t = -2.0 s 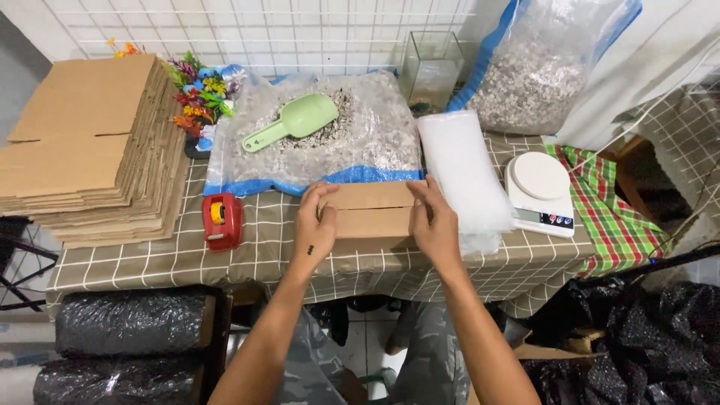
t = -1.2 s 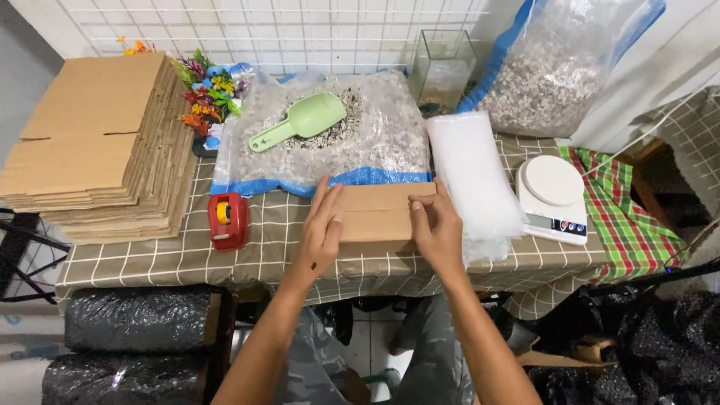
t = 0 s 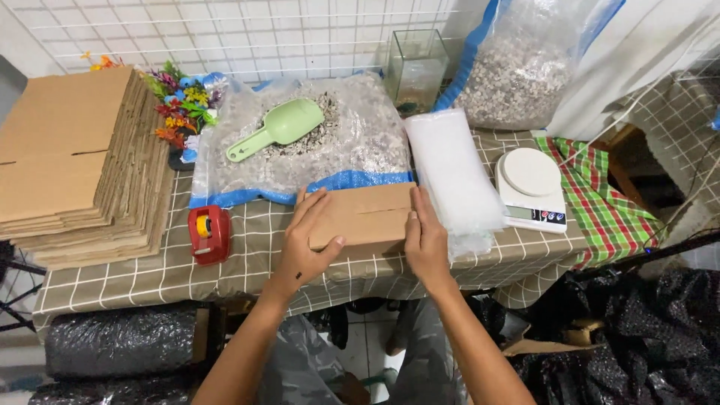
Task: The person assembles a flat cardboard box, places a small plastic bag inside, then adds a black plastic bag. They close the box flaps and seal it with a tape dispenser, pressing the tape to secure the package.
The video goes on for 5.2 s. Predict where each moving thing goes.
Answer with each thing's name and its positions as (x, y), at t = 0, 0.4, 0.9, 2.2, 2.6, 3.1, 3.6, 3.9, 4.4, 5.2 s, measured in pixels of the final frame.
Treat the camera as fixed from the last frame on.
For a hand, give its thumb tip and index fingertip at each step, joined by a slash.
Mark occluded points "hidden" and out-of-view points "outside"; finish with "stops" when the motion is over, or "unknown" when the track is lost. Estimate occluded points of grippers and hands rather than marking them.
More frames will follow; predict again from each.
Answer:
left hand: (343, 242)/(331, 198) (340, 242)/(333, 200) (341, 243)/(334, 201) (264, 222)/(269, 185) (252, 251)/(250, 211) (327, 239)/(310, 206) (254, 240)/(239, 203) (191, 254)/(180, 234) (205, 235)/(208, 251) (195, 255)/(204, 255)
right hand: (410, 215)/(412, 188) (399, 219)/(402, 196) (371, 251)/(371, 203) (368, 253)/(380, 213) (366, 253)/(380, 213) (366, 251)/(381, 213) stops

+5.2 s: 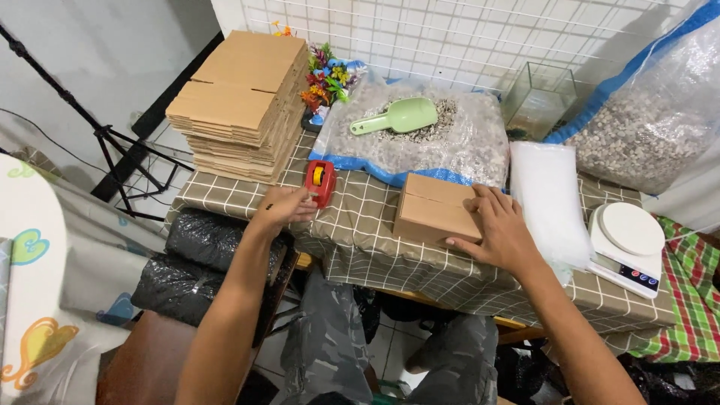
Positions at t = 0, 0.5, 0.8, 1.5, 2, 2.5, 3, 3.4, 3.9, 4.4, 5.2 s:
piece of clear tape: hidden hidden hidden hidden (306, 209) (396, 191) (408, 197) (412, 196) (412, 196) hidden hidden
left hand: (309, 192)/(311, 198) (307, 196)/(308, 201) (306, 196)/(309, 200) (309, 196)/(307, 203) (309, 205)/(308, 210) (392, 197)/(396, 194) (407, 197)/(403, 179) (409, 192)/(404, 179) (410, 193)/(404, 183) (411, 196)/(402, 192) (416, 203)/(428, 174)

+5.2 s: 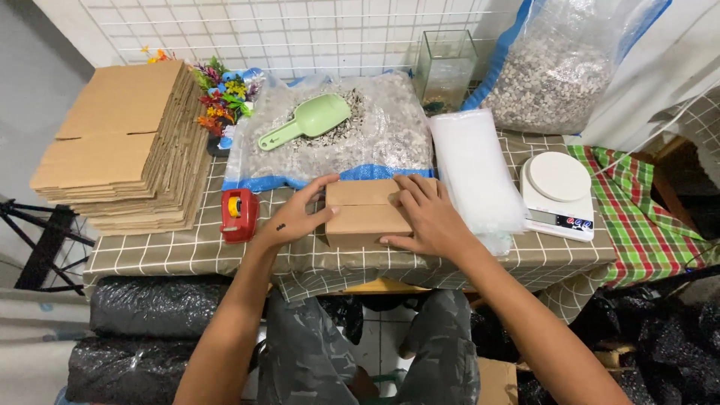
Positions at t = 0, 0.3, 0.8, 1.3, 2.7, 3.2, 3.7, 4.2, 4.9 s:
left hand: (334, 214)/(341, 178) (336, 218)/(342, 176) (340, 187)/(342, 177) (335, 210)/(339, 175) (228, 219)/(228, 223) (226, 231)/(231, 232) (225, 238)/(231, 242) (234, 240)/(233, 247) (238, 246)/(240, 248)
right hand: (383, 239)/(397, 206) (383, 240)/(397, 207) (382, 239)/(396, 204) (382, 239)/(396, 205) (400, 244)/(403, 212) (398, 243)/(408, 213) (398, 242)/(408, 212) (398, 242)/(408, 212) (396, 241)/(414, 213)

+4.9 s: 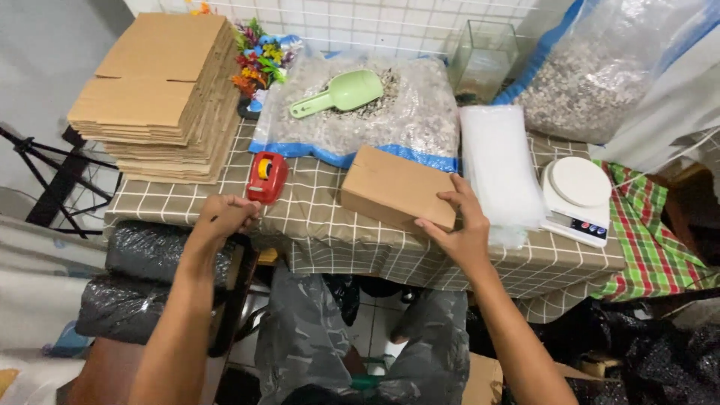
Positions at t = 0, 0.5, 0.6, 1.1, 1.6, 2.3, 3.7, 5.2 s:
piece of clear tape: (258, 208) (375, 219) (404, 214) (450, 192) (454, 192) (464, 188) (456, 187) (451, 192)
left hand: (256, 209)/(257, 211) (371, 213)/(373, 211) (403, 210)/(404, 208) (442, 193)/(444, 197) (444, 197)/(446, 200) (435, 213)/(436, 195) (436, 221)/(437, 195) (435, 221)/(438, 194)
right hand: (415, 222)/(437, 196) (446, 220)/(439, 198) (444, 220)/(439, 202) (465, 202)/(454, 183) (457, 192)/(448, 191) (470, 189)/(466, 194) (453, 194)/(454, 201) (446, 201)/(455, 203)

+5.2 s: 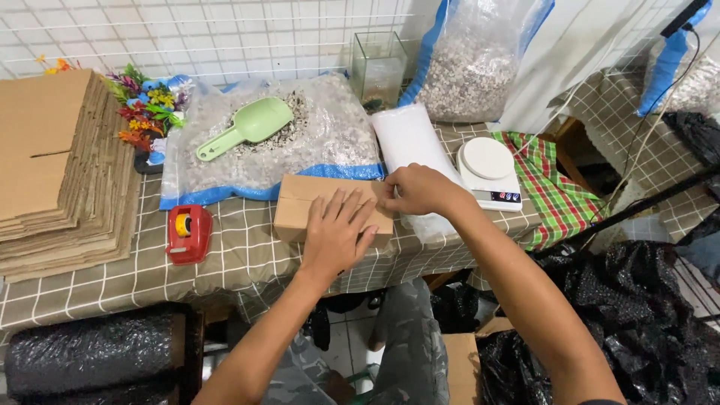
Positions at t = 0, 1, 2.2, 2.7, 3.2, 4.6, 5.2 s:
left hand: (377, 227)/(373, 201) (376, 227)/(373, 202) (377, 226)/(373, 201) (377, 223)/(371, 195) (289, 217)/(286, 190) (285, 227)/(272, 189) (274, 238)/(260, 198)
right hand: (382, 204)/(391, 203) (386, 192)/(396, 189) (397, 223)/(381, 199) (386, 234)/(376, 199) (383, 226)/(393, 190) (373, 238)/(386, 191) (374, 243)/(402, 182)

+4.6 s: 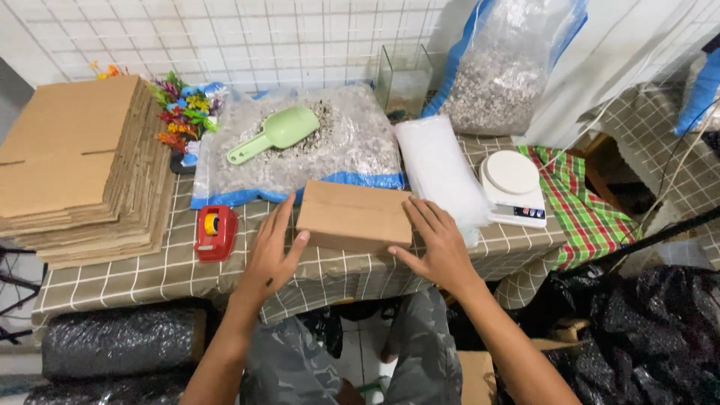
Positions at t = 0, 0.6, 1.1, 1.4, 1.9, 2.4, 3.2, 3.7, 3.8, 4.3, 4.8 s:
small brown cardboard box: (356, 216) (356, 216) (354, 220) (354, 209) (348, 219) (360, 210) (348, 213) (345, 210) (343, 213) (337, 222) (335, 218)
left hand: (305, 234)/(294, 196) (293, 243)/(283, 204) (305, 234)/(299, 211) (305, 229)/(296, 205) (297, 233)/(290, 216) (307, 242)/(291, 219) (298, 228)/(289, 182) (284, 227)/(297, 193) (281, 230)/(303, 216) (277, 248)/(301, 228) (292, 244)/(276, 191)
right hand: (389, 250)/(404, 204) (390, 254)/(420, 196) (375, 249)/(409, 205) (377, 243)/(413, 206) (403, 222)/(408, 202) (430, 220)/(426, 198) (401, 203)/(392, 191) (394, 222)/(394, 179) (392, 219)/(390, 196) (390, 225)/(382, 209) (416, 208)/(405, 183)

